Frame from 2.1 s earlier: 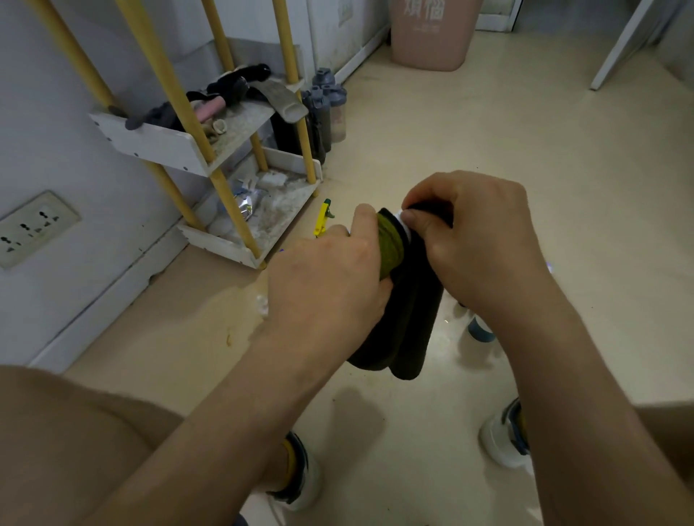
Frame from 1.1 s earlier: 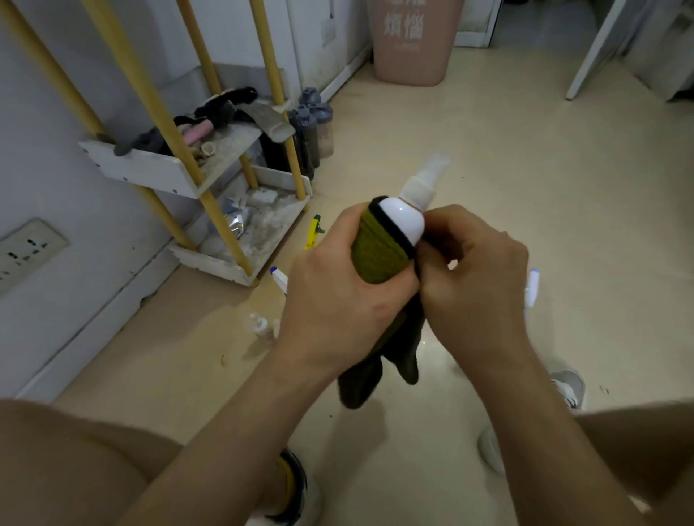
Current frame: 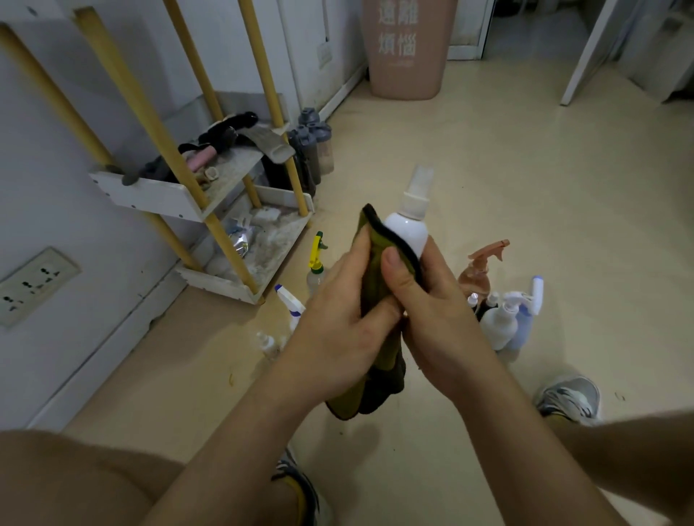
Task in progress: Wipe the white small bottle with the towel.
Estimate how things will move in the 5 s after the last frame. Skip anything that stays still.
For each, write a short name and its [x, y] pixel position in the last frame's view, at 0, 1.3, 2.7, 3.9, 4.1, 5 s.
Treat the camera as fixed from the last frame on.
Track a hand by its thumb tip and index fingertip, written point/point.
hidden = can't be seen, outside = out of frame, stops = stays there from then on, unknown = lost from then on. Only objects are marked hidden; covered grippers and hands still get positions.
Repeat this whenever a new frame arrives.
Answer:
green and dark grey towel: [376, 298] [336, 278] [394, 341] [385, 399] [399, 367] [385, 371]
small white spray bottle: [406, 236] [389, 250] [408, 252] [421, 280] [415, 277] [360, 267]
left hand: [405, 287]/[400, 219] [289, 197]/[335, 193] [407, 267]/[426, 249] [419, 302]/[406, 240] [391, 306]/[401, 251] [340, 221]/[360, 228]
right hand: [381, 253]/[374, 223] [382, 239]/[384, 226] [417, 246]/[382, 248] [379, 277]/[391, 259] [384, 271]/[394, 266] [334, 300]/[357, 274]

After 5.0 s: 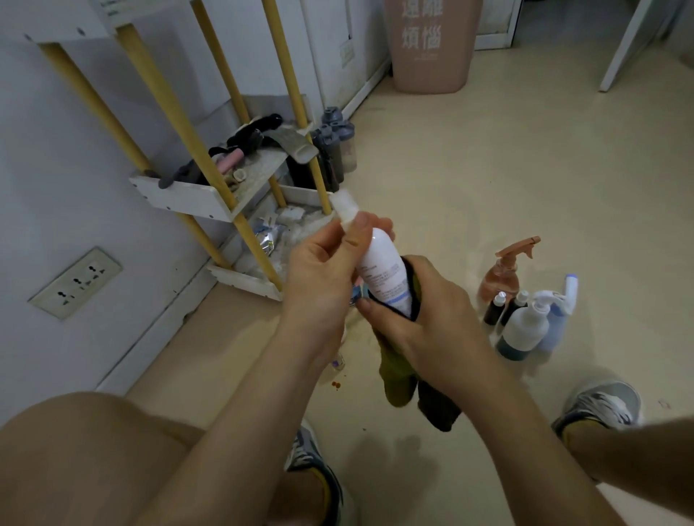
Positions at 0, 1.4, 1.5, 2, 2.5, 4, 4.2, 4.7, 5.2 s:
green and dark grey towel: [407, 369] [422, 355] [415, 365] [451, 249] [438, 334] [460, 300] [456, 307] [461, 315] [438, 341]
small white spray bottle: [382, 266] [418, 290] [415, 286] [440, 292] [426, 292] [398, 281] [415, 299] [388, 284] [402, 299]
left hand: [362, 221]/[382, 228] [442, 292]/[411, 246] [447, 280]/[409, 273] [443, 296]/[441, 286] [403, 261]/[431, 290] [410, 297]/[406, 262] [426, 318]/[415, 279] [398, 299]/[395, 266] [431, 295]/[422, 230]
right hand: [357, 299]/[379, 273] [432, 253]/[427, 244] [439, 249]/[434, 245] [463, 236]/[456, 230] [469, 239]/[465, 234] [487, 238]/[469, 244] [483, 232]/[447, 233] [468, 245]/[444, 243] [445, 239]/[419, 240]

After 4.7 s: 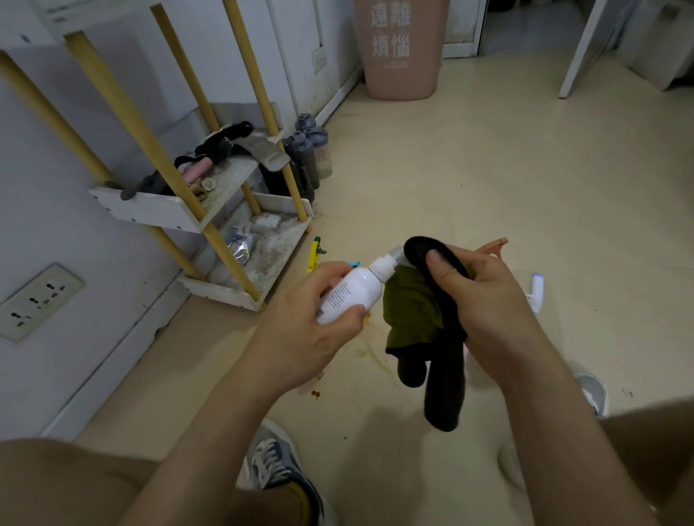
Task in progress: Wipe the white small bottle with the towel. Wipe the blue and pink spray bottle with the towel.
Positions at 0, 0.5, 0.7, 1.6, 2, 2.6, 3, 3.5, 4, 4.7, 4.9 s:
green and dark grey towel: [427, 320] [404, 347] [405, 331] [408, 379] [412, 393] [343, 390] [443, 391] [449, 362] [446, 350] stops
small white spray bottle: [354, 293] [367, 307] [359, 304] [366, 264] [353, 289] [354, 327] [385, 332] [423, 307] [432, 299] [454, 296] [452, 305]
left hand: [364, 307]/[361, 274] [395, 302]/[384, 237] [378, 278]/[373, 236] [312, 181]/[295, 133] [322, 230]/[322, 222] [335, 251]/[340, 244] [357, 265]/[373, 254] [412, 249]/[417, 252] [442, 310]/[449, 284] [460, 301]/[459, 295] [456, 311]/[447, 289]
right hand: [431, 251]/[408, 249] [407, 246]/[383, 247] [437, 252]/[434, 219] [356, 304]/[363, 269] [335, 317]/[369, 311] [336, 283]/[344, 310] [361, 284]/[378, 317] [397, 272]/[428, 302] [438, 293]/[446, 275] [478, 346]/[478, 337] [484, 343]/[487, 334]

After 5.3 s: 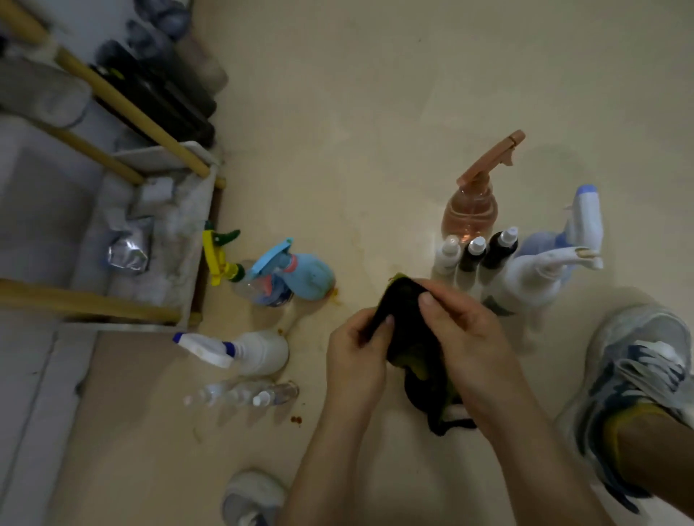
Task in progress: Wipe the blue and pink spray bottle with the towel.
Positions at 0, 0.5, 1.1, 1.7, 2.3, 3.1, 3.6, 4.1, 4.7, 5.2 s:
green and dark grey towel: [414, 347] [377, 384] [180, 344] hidden hidden hidden hidden hidden hidden hidden
blue and pink spray bottle: [301, 274] [312, 275] [238, 263] [132, 410] outside [101, 379] [151, 412] [200, 433] [318, 6] [221, 110]
left hand: [395, 317]/[408, 310] [279, 258]/[267, 253] [202, 286]/[200, 275] unknown
right hand: [423, 293]/[406, 276] [391, 315]/[370, 321] [206, 411]/[116, 389] unknown

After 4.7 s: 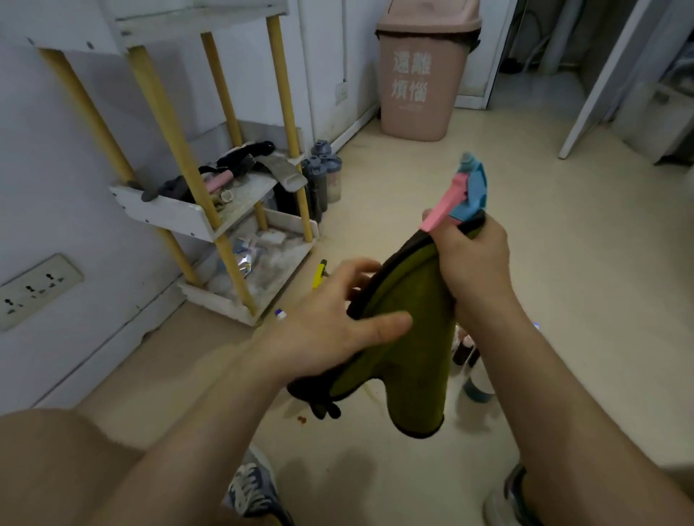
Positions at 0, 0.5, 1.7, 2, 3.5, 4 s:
green and dark grey towel: [407, 314] [391, 366] [375, 345] [373, 374] [397, 345] [401, 340]
blue and pink spray bottle: [461, 212] [448, 219] [416, 255] [491, 270] [449, 276] [447, 274]
left hand: [415, 313]/[385, 261] [429, 267]/[393, 224] [410, 326]/[396, 248] [349, 302]/[357, 311] [401, 292]/[386, 269] [427, 302]/[401, 238]
right hand: [426, 213]/[431, 218] [411, 211]/[410, 226] [411, 222]/[406, 243] [538, 168]/[513, 194] [525, 216]/[485, 239] [516, 235]/[487, 245]

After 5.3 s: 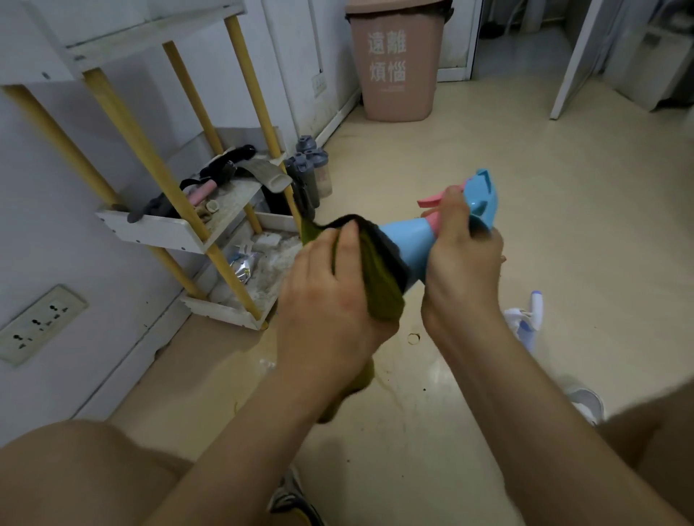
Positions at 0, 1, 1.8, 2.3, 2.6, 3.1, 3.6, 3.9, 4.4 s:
green and dark grey towel: [374, 277] [347, 345] [363, 339] [358, 348] [327, 311] [331, 347] [359, 342] [337, 293] [311, 378]
blue and pink spray bottle: [412, 244] [343, 244] [356, 240] [365, 232] [308, 238] [311, 229] [360, 234] [380, 245] [390, 307]
left hand: [397, 306]/[355, 226] [320, 215]/[335, 245] [365, 263]/[366, 255] [387, 267]/[367, 254] [324, 236]/[317, 223] [318, 210]/[313, 202] [319, 212]/[334, 213] [286, 193]/[337, 187] [332, 222]/[349, 240]
right hand: [455, 192]/[433, 216] [322, 335]/[352, 277] [352, 297]/[361, 263] [358, 295]/[363, 269] [308, 315]/[354, 235] [308, 242]/[317, 196] [352, 243]/[336, 216] [361, 211]/[369, 190] [384, 223]/[345, 285]

